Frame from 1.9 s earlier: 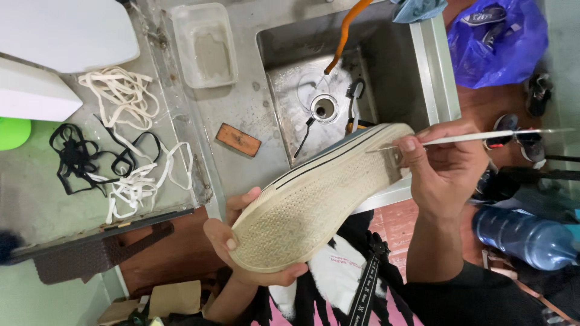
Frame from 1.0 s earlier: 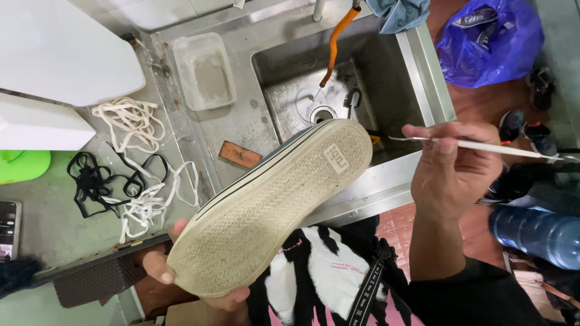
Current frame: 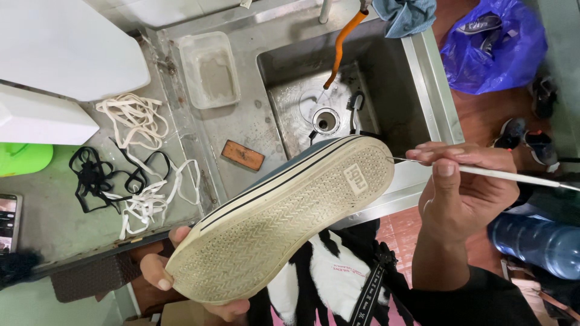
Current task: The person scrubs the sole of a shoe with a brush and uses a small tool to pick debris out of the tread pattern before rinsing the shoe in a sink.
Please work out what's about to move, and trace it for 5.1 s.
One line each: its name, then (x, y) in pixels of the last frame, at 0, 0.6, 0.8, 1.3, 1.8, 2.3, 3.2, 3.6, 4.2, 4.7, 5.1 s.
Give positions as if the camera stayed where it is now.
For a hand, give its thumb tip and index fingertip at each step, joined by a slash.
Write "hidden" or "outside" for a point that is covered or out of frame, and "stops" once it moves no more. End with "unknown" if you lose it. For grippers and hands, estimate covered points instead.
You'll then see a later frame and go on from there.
blue canvas sneaker with cream sole: (279, 217) (280, 210) (289, 210) (302, 200) (311, 187) (320, 181) (317, 168) (308, 165) (300, 170) (301, 175) (306, 179)
thin metal pick tool: (489, 173) (476, 210) (469, 232) (432, 267) (404, 287) (346, 247) (324, 274) (315, 292) (376, 293) (395, 280) (381, 271)
left hand: (243, 307)/(175, 281) (241, 295)/(182, 273) (279, 295)/(202, 285) (294, 298)/(214, 282) (307, 282)/(228, 273) (325, 275)/(238, 262) (341, 236)/(265, 222) (343, 230)/(271, 248) (330, 225)/(261, 238) (328, 239)/(254, 235) (334, 245)/(262, 244)
right hand: (447, 158)/(457, 159) (430, 180)/(437, 181) (425, 188)/(433, 192) (395, 210)/(395, 213) (360, 238)/(366, 238) (349, 267)/(353, 266) (331, 281)/(324, 283) (314, 294)/(311, 299) (341, 261)/(337, 252) (356, 265)/(353, 260) (345, 254)/(339, 253)

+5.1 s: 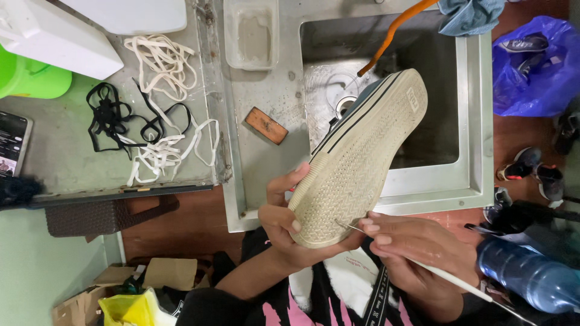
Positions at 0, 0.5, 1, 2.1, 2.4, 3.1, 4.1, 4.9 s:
blue canvas sneaker with cream sole: (355, 160) (356, 161) (363, 162) (254, 160) (256, 169) (244, 174) (243, 181) (247, 184)
thin metal pick tool: (435, 271) (441, 266) (447, 256) (394, 181) (390, 185) stops
red-handled wire brush: hidden hidden (309, 186) (309, 186) (309, 186) (311, 172) (277, 179) (297, 174)
left hand: (369, 233)/(297, 218) (370, 232)/(297, 218) (371, 234)/(303, 213) (270, 185)/(229, 170) (269, 195)/(226, 177) (222, 184)/(210, 170) (198, 196)/(188, 199) (202, 201)/(197, 206)
right hand: (380, 246)/(376, 243) (422, 260)/(382, 241) (390, 231)/(385, 230) (409, 189)/(402, 181) (401, 191)/(396, 179) (330, 187)/(322, 180) (287, 193)/(282, 192) (299, 190)/(294, 191)

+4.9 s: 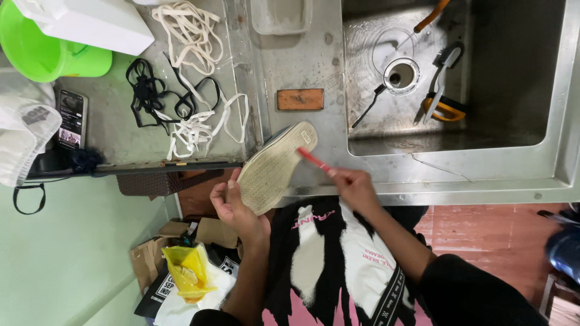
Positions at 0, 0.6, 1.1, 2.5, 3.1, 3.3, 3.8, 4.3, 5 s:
blue canvas sneaker with cream sole: (275, 166) (273, 166) (274, 166) (276, 158) (278, 159) (284, 154) (303, 137) (301, 134) (296, 145)
red-handled wire brush: (322, 165) (311, 172) (304, 176) (326, 147) (358, 128) (405, 83) (421, 32) (419, 37) outside
left hand: (229, 183)/(224, 187) (228, 182)/(224, 186) (228, 181)/(223, 185) (233, 173)/(228, 179) (239, 170)/(234, 176) (246, 162)/(239, 168) (272, 158)/(269, 160) (270, 154)/(263, 160) (283, 152)/(281, 154)
right hand: (331, 172)/(327, 173) (324, 187)/(318, 184) (319, 188)/(313, 186) (347, 156)/(347, 158) (369, 137)/(372, 135) (419, 96)/(414, 94) (402, 74)/(401, 57) (415, 68)/(412, 55) outside

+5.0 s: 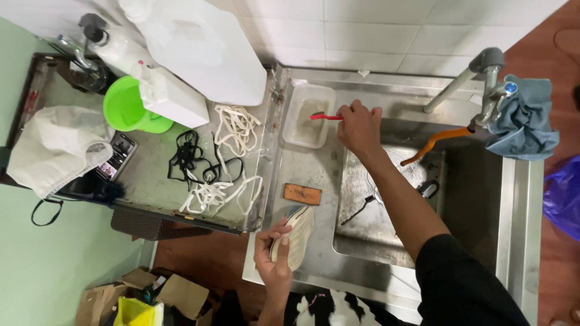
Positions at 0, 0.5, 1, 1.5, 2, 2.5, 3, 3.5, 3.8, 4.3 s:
blue canvas sneaker with cream sole: (295, 235) (281, 235) (287, 232) (291, 238) (283, 240) (281, 241) (282, 239) (290, 243) (286, 241) (282, 241)
red-handled wire brush: (331, 117) (313, 132) (342, 217) (331, 231) (314, 226) (316, 225) (319, 221) (326, 224) (324, 222) (311, 224)
left hand: (284, 238)/(282, 240) (275, 233)/(275, 229) (266, 229)/(258, 227) (258, 246)/(249, 249) (258, 243)/(243, 253) (258, 242)/(243, 254) (261, 240)/(245, 253) (263, 243)/(251, 256) (232, 252)/(246, 255) (227, 252)/(242, 256)
right hand: (347, 120)/(342, 118) (333, 127)/(329, 127) (348, 223)/(342, 219) (319, 223)/(318, 228) (296, 225)/(302, 230) (290, 233)/(295, 236) (291, 229)/(297, 232) (302, 223)/(302, 228) (301, 220)/(299, 224) (296, 223)/(296, 229)

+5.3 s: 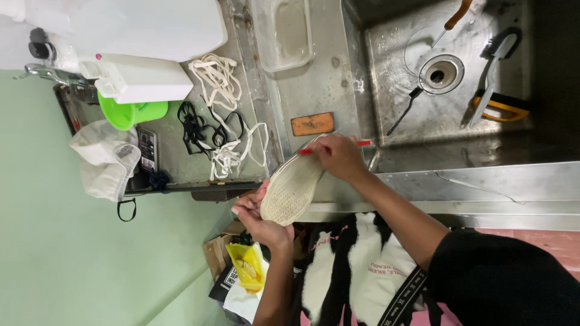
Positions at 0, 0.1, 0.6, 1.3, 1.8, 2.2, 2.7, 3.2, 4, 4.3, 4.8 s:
blue canvas sneaker with cream sole: (292, 185) (289, 203) (287, 192) (290, 187) (292, 188) (297, 170) (300, 182) (317, 178) (322, 179) (324, 173) (329, 177)
red-handled wire brush: (335, 147) (307, 177) (316, 165) (322, 151) (324, 153) (301, 187) (363, 151) (424, 184) outside outside (567, 238)
left hand: (233, 212)/(251, 210) (234, 213)/(253, 209) (229, 211)/(249, 201) (229, 211)/(251, 199) (233, 212)/(252, 197) (230, 215)/(249, 199) (240, 223)/(255, 210) (311, 198)/(295, 202) (322, 192)/(307, 195) (323, 189)/(306, 194) (339, 195)/(327, 198)
right hand: (305, 154)/(308, 161) (285, 181)/(292, 184) (283, 182)/(293, 184) (289, 168)/(298, 172) (291, 165)/(295, 171) (279, 183)/(283, 187) (329, 154)/(343, 150) (417, 208)/(410, 204) outside outside (573, 288)/(540, 238)

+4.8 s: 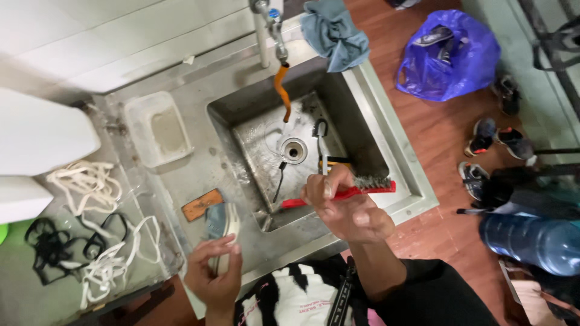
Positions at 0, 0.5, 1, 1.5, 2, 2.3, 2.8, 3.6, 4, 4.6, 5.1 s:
blue canvas sneaker with cream sole: (222, 231) (209, 227) (206, 227) (205, 227) (204, 229) (190, 244) (190, 254) (185, 251) stops
red-handled wire brush: (340, 195) (280, 217) (271, 229) (272, 234) (267, 237) (260, 213) (244, 219) (222, 222) (223, 207) (222, 222) (229, 205)
left hand: (234, 244)/(224, 249) (260, 227)/(245, 221) (254, 226)/(238, 219) (250, 226)/(243, 224) (241, 230)/(237, 228) (176, 256)/(184, 247) (170, 267)/(156, 261) (153, 264)/(140, 258) (147, 260)/(136, 254) (146, 255)/(136, 248) (143, 260)/(135, 252)
right hand: (352, 218)/(332, 200) (285, 211)/(265, 206) (274, 222)/(258, 211) (270, 227)/(254, 221) (265, 235)/(264, 232) (261, 217)/(255, 211) (250, 219)/(247, 219) (220, 219)/(230, 221) (220, 211)/(229, 212) (220, 214)/(228, 209) (231, 212)/(239, 209)

